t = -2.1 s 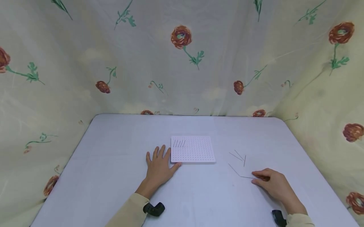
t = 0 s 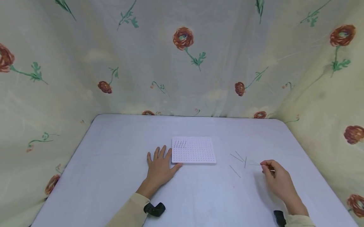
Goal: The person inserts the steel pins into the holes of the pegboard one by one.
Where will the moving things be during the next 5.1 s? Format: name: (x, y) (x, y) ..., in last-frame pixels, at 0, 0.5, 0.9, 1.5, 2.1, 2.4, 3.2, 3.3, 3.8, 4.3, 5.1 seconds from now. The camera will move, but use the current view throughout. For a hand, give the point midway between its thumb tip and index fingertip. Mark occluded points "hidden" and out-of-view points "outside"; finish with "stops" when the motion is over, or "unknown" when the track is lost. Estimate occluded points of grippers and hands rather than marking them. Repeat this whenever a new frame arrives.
thin steel pin: (255, 165) (251, 162) (243, 154) (222, 145) (205, 143) (199, 143) (190, 143) (189, 143) (188, 143) (187, 144) (186, 145)
right hand: (261, 162) (256, 158) (247, 146) (226, 137) (209, 135) (203, 135) (194, 136) (194, 136) (193, 137) (191, 139) (189, 141)

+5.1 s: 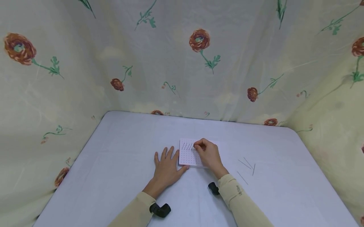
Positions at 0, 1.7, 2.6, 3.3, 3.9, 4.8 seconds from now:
right hand: (198, 143) (233, 150) (251, 168) (248, 176) stops

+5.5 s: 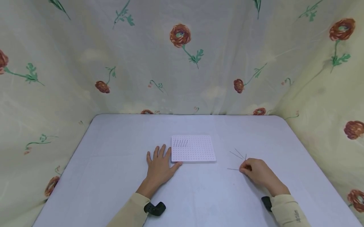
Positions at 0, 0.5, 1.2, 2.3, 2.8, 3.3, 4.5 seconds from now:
thin steel pin: (234, 169) (235, 163) (237, 155) (214, 144) (201, 141) (191, 141) (190, 142)
right hand: (241, 167) (241, 163) (242, 151) (220, 137) (207, 134) (196, 135) (194, 137)

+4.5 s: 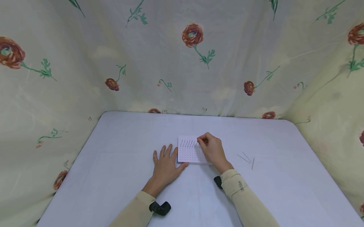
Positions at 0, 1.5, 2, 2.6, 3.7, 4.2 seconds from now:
right hand: (201, 138) (223, 137) (247, 146) (255, 159) (252, 158) (253, 162)

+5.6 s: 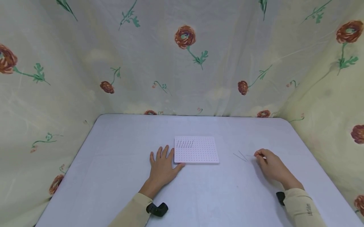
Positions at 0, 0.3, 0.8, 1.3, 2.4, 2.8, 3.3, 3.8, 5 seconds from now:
thin steel pin: (251, 156) (248, 152) (240, 151) (227, 145) (198, 143) (195, 143) (193, 144) stops
right hand: (255, 153) (253, 149) (244, 146) (231, 141) (201, 138) (198, 138) (198, 139) (197, 141) (196, 143)

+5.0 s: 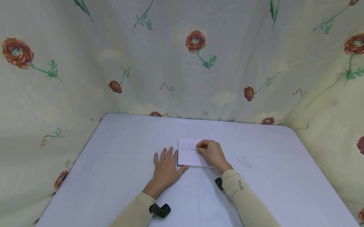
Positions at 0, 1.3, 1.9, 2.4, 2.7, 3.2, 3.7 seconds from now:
right hand: (200, 146) (250, 149) (249, 158) (247, 163) stops

